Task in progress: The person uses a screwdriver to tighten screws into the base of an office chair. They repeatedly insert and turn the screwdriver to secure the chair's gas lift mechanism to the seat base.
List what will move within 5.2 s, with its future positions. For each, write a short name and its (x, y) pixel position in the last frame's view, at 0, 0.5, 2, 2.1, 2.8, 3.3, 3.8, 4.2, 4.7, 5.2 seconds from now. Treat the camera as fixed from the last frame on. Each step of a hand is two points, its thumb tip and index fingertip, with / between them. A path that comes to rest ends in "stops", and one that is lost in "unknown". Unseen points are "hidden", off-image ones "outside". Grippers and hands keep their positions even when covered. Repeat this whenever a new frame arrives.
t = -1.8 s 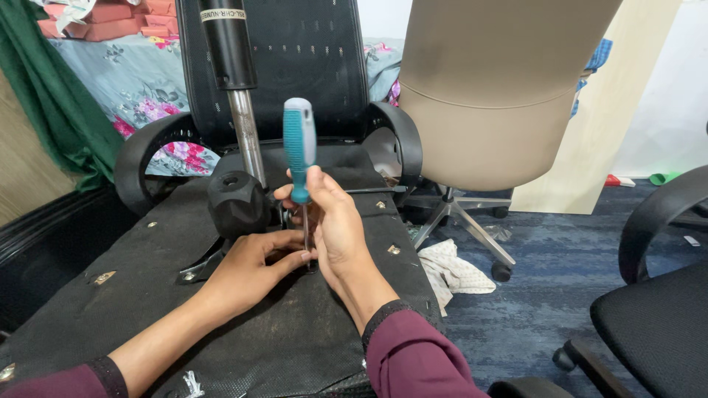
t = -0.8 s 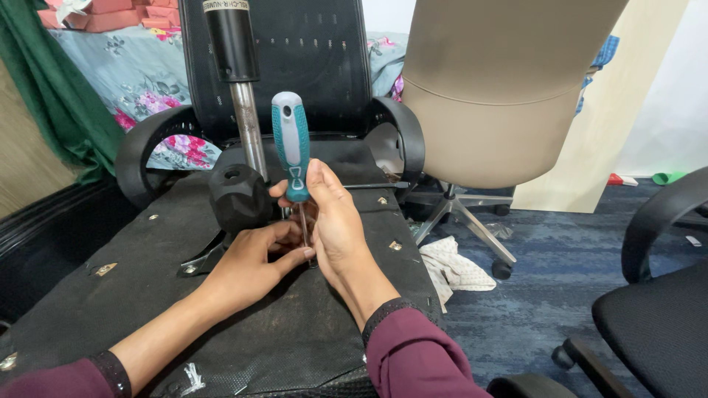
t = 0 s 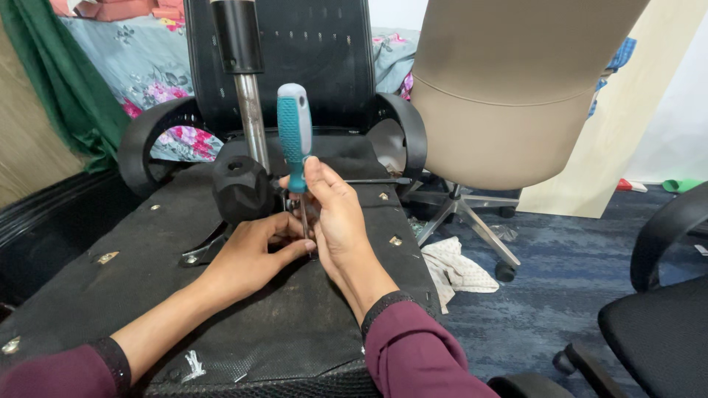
teal and grey screwdriver: (298, 161) (303, 159) stops
left hand: (309, 244)/(304, 241) (306, 246)/(311, 232) (309, 243)/(315, 232) (311, 243)/(311, 236) (312, 238)/(319, 230) (311, 240)/(314, 235) stops
right hand: (311, 158)/(289, 169) (301, 163)/(286, 165) (301, 162)/(298, 164) (296, 166)/(295, 168) (320, 158)/(298, 168) (309, 165)/(298, 165) (318, 157)/(301, 169) (312, 160)/(296, 164) (307, 162)/(295, 168) (305, 161)/(296, 163)

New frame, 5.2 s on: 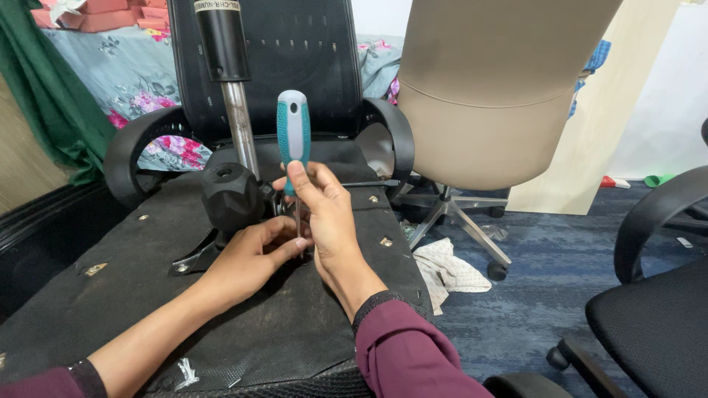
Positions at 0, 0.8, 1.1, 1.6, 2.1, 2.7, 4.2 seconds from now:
right hand: (293, 165)/(285, 168) (289, 167)/(285, 168) (311, 161)/(285, 172) (304, 160)/(283, 169) (312, 158)/(288, 168) (320, 149)/(293, 151) (307, 89)/(302, 84)

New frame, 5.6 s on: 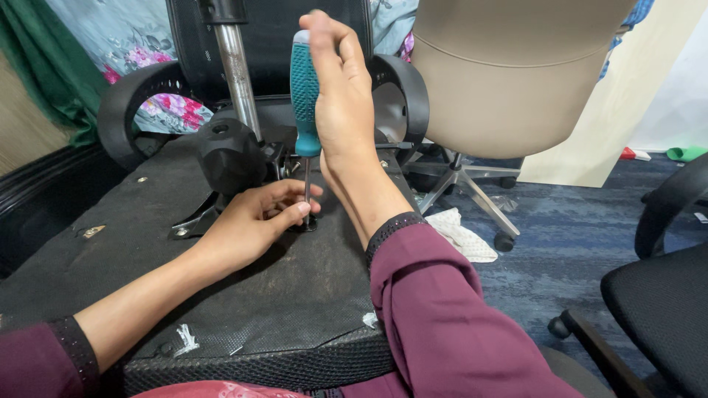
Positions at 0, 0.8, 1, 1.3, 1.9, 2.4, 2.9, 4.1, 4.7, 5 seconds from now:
right hand: (309, 28)/(301, 26) (296, 32)/(286, 24) (296, 28)/(286, 20) (293, 31)/(285, 27) (288, 29)/(283, 22) (305, 24)/(291, 22) (302, 21)/(290, 18) (306, 31)/(288, 22) (292, 32)/(285, 23) (304, 27)/(287, 18)

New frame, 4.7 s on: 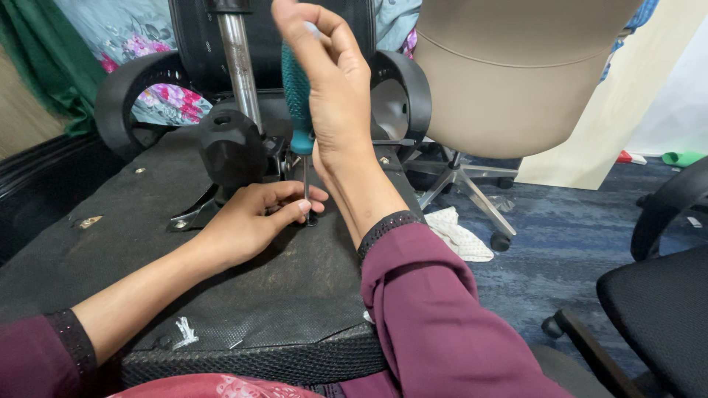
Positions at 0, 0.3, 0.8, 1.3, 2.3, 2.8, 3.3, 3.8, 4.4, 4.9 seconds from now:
left hand: (309, 205)/(320, 198) (308, 209)/(319, 197) (312, 214)/(319, 202) (311, 214)/(317, 204) (312, 216)/(317, 204) (311, 215)/(317, 206) (310, 215)/(317, 205) (308, 218)/(317, 202) (288, 204)/(314, 188) (288, 208)/(313, 187)
right hand: (300, 25)/(292, 16) (312, 20)/(295, 11) (312, 16)/(293, 9) (301, 16)/(285, 16) (287, 24)/(278, 21) (284, 28)/(284, 26) (288, 20)/(290, 19) (303, 25)/(296, 17) (312, 18)/(291, 16) (297, 26)/(281, 22)

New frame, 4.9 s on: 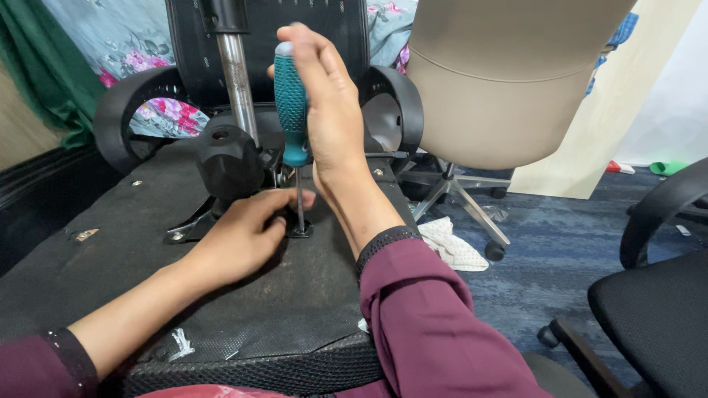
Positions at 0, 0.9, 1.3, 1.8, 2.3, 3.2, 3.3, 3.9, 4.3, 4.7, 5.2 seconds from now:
left hand: (283, 220)/(308, 199) (280, 228)/(301, 222) (278, 227)/(303, 222) (279, 228)/(304, 221) (280, 229)/(304, 221) (283, 235)/(303, 220) stops
right hand: (292, 45)/(277, 40) (283, 45)/(270, 34) (299, 39)/(277, 34) (297, 35)/(279, 38) (294, 45)/(283, 38) (297, 43)/(278, 35) (281, 46)/(272, 39) (284, 40)/(271, 38) (273, 48)/(266, 33) (273, 52)/(276, 31) (302, 47)/(294, 45)

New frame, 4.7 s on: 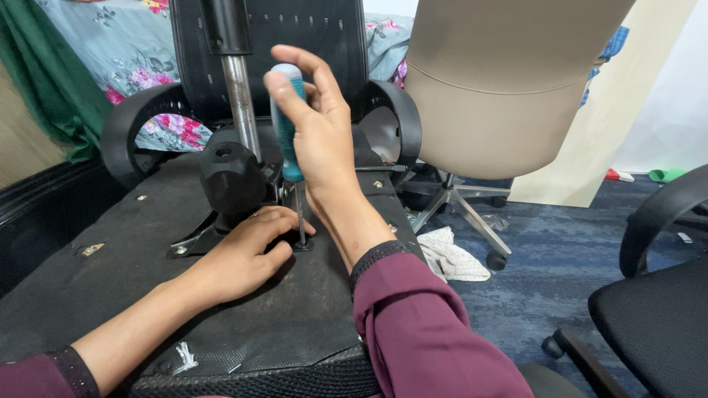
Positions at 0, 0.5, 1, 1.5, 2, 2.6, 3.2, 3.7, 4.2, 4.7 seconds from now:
teal and grey screwdriver: (291, 149) (299, 149) (302, 149) (305, 150) (309, 151) (305, 149) stops
right hand: (275, 74)/(278, 53) (302, 69)/(294, 65) (311, 77)/(299, 89) (319, 76)/(304, 81) (320, 74)/(309, 79) (295, 92)/(297, 87) (308, 88)/(292, 93) (311, 85)/(296, 88) (310, 89)/(287, 95) (287, 93)/(281, 104)

